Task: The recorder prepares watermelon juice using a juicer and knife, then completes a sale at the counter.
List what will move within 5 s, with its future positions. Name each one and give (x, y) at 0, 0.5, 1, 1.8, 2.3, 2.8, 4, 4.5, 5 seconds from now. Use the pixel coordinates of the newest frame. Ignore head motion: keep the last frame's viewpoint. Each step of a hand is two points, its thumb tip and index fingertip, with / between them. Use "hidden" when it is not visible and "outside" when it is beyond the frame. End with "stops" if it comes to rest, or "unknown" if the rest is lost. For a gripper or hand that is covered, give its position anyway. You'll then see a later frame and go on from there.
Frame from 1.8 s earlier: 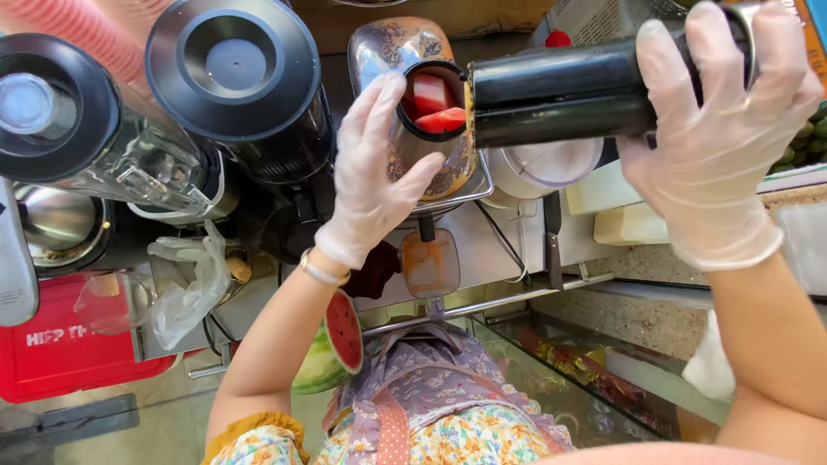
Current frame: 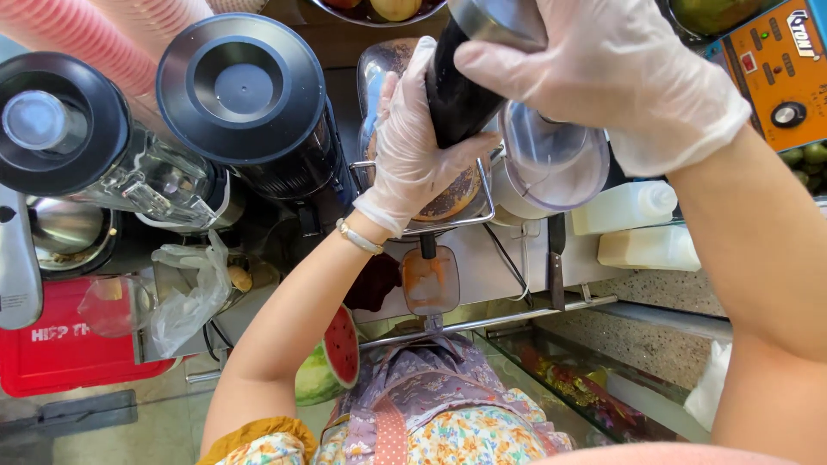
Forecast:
black cylindrical juicer pusher: (476, 58) (441, 106) (428, 118) (419, 133) (417, 127) hidden (504, 272) stops
dark-bladed kitchen knife: (557, 258) (557, 258) (557, 258) (557, 258) (557, 258) (557, 258) (557, 258) (557, 291) (319, 416)
large cut watermelon: (328, 357) (328, 357) (328, 357) (328, 357) (328, 357) (328, 357) (328, 357) (324, 346) (312, 351)
left hand: (499, 138)/(441, 42) (409, 82)/(406, 44) (472, 281)/(465, 272) (432, 301)/(417, 314) (360, 212)/(367, 221) (361, 193)/(374, 189) (328, 339)/(318, 312) (326, 400)/(297, 312) (338, 398)/(312, 315)
right hand: (474, 63)/(492, 6) (426, 128)/(427, 66) (420, 148)/(424, 86) (422, 157)/(410, 93) (408, 150)/(401, 84) unknown

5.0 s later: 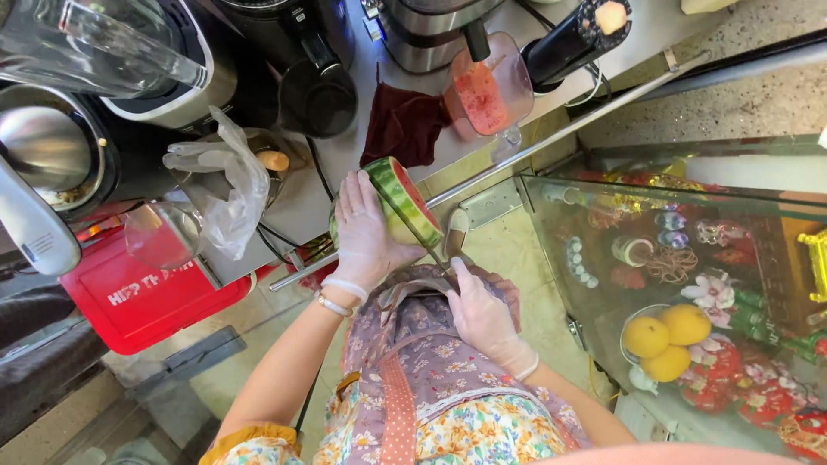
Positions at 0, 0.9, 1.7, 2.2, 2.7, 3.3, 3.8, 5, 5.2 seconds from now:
dark-bladed kitchen knife: (424, 245) (420, 238) (445, 242) (448, 245) (452, 235) (462, 251) (469, 243) (464, 225) (460, 226)
large cut watermelon: (377, 209) (375, 211) (382, 210) (383, 216) (388, 204) (375, 222) (365, 220) stops
round watermelon slice: hidden (408, 202) (414, 203) (416, 199) (425, 194) (437, 202) (439, 198) (441, 166) (445, 158)
left hand: (421, 251)/(361, 172) (419, 253)/(361, 170) (415, 255)/(366, 167) (383, 210)/(353, 178) (433, 243)/(401, 168) (438, 234)/(440, 169) (433, 204)/(439, 154) (432, 154)/(443, 136) (437, 148)/(447, 129)
right hand: (450, 296)/(459, 261) (432, 260)/(446, 255) (439, 266)/(452, 238) (439, 267)/(457, 227) (449, 283)/(466, 244) (437, 267)/(455, 234) (439, 268)/(453, 234) (438, 259)/(450, 225) (436, 260)/(449, 227)

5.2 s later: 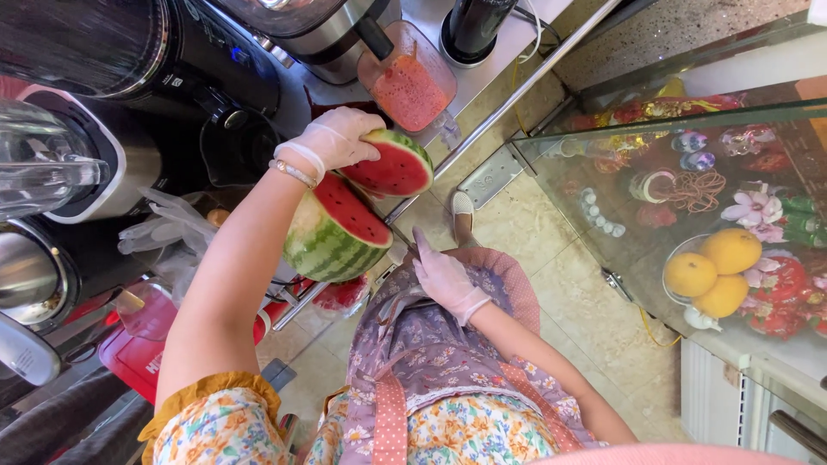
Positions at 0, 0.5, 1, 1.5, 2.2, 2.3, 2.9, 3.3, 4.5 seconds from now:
dark-bladed kitchen knife: (402, 238) (405, 243) (452, 286) (345, 238) (382, 405) (383, 430) (308, 435) (285, 433) (277, 420)
round watermelon slice: (389, 164) (380, 166) (357, 155) (292, 211) (360, 352) (369, 364) (365, 411) (356, 411) (345, 457)
left hand: (377, 157)/(381, 134) (373, 163)/(369, 141) (326, 165)/(322, 136) (264, 261)/(269, 217) (316, 377)/(320, 335) (325, 382)/(331, 350) (303, 414)/(302, 388) (294, 406)/(300, 385) (288, 446)/(288, 388)
right hand: (417, 264)/(421, 227) (428, 277)/(431, 239) (454, 274)/(456, 264) (395, 299)/(366, 204) (431, 367)/(356, 365) (425, 380)/(349, 388) (362, 418)/(306, 409) (331, 437)/(301, 396) (323, 430)/(300, 401)

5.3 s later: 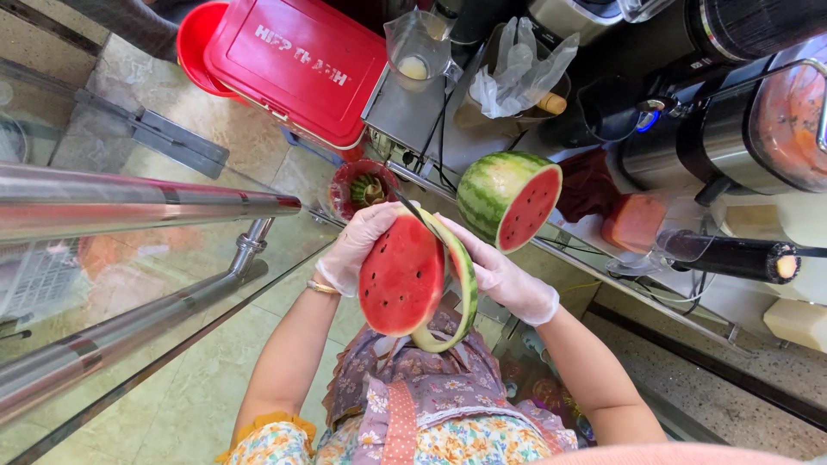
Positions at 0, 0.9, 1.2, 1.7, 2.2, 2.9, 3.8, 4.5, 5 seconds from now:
dark-bladed kitchen knife: (417, 214) (424, 212) (394, 250) (397, 220) (396, 249) (344, 167) (404, 239) (396, 205) (379, 186)
round watermelon slice: (402, 274) (401, 274) (391, 264) (389, 271) (368, 295) (370, 270) (370, 226) (382, 256) (376, 266)
green watermelon rind strip: (463, 284) (453, 272) (420, 265) (442, 270) (431, 279) (367, 190) (368, 172) stops
left hand: (395, 210)/(415, 208) (387, 207)/(417, 204) (359, 223)/(377, 215) (378, 227)/(394, 217) (370, 254)/(386, 254) (349, 247)/(369, 248) (346, 220)/(366, 212) (353, 235)/(356, 228) (351, 241)/(363, 234)
right hand: (464, 265)/(438, 218) (453, 252)/(431, 215) (430, 278)/(423, 226) (435, 262)/(422, 223) (411, 271)/(394, 246) (365, 189)/(357, 163) (425, 263)/(426, 236) (386, 192)/(378, 179) (388, 213)/(387, 185)

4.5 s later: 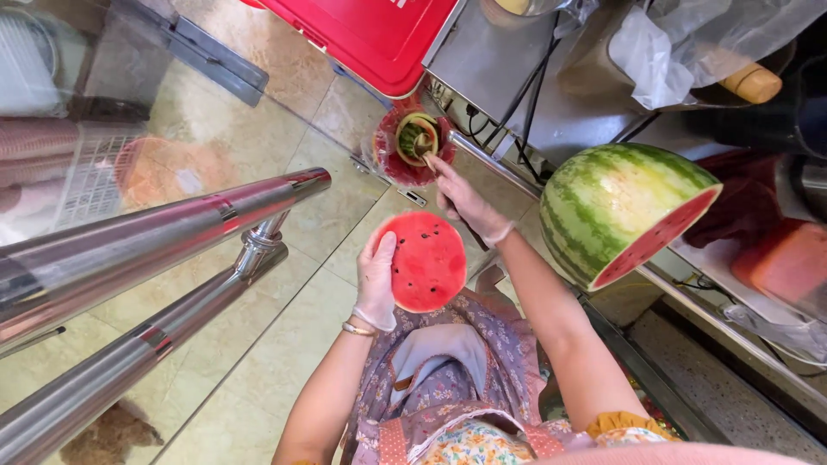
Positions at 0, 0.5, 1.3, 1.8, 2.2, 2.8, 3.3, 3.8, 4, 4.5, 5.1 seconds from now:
dark-bladed kitchen knife: (448, 198) (428, 172) outside hidden hidden outside hidden hidden hidden hidden hidden
round watermelon slice: (421, 262) (412, 285) hidden hidden outside hidden hidden outside outside hidden hidden
left hand: (388, 235)/(394, 222) (384, 254)/(400, 241) unknown
right hand: (438, 181)/(430, 157) (437, 212)/(440, 169) unknown

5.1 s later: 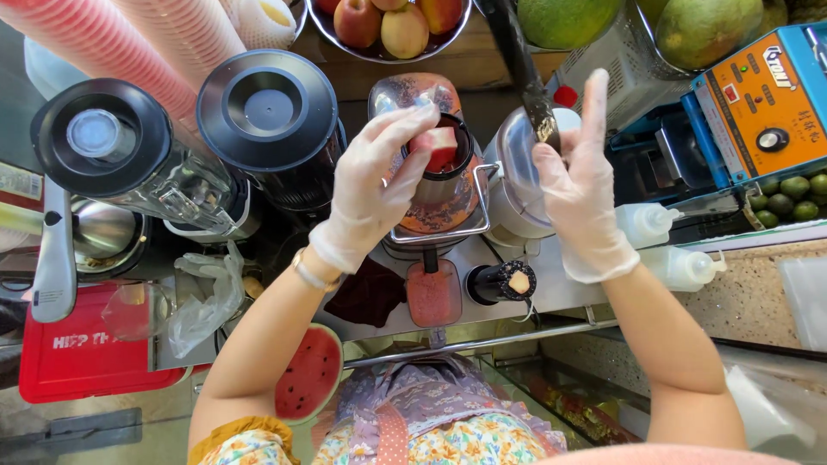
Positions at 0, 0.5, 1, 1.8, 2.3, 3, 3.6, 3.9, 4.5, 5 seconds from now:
black cylindrical juicer pusher: (500, 283) (500, 283) (500, 283) (500, 283) (500, 283) (506, 282) (581, 122) (506, 100) (485, 63) (486, 97)
dark-bladed kitchen knife: (530, 84) (513, 247) (547, 314) (536, 325) (549, 290) (533, 287) stops
left hand: (422, 153)/(428, 120) (368, 231)/(373, 233) (371, 214)/(381, 211) (373, 206)/(390, 205) (375, 219)/(379, 208) (397, 289)/(390, 264) (377, 272)/(374, 242) (338, 289)/(329, 258) unknown
right hand: (536, 155)/(606, 87) (524, 307)/(562, 258) (542, 351)/(577, 335) (534, 362)/(566, 342) (541, 325)/(572, 311) (482, 299)/(504, 274) (575, 153)/(586, 94) (513, 107)/(481, 83) (451, 174)/(408, 149) (470, 294)/(439, 270)

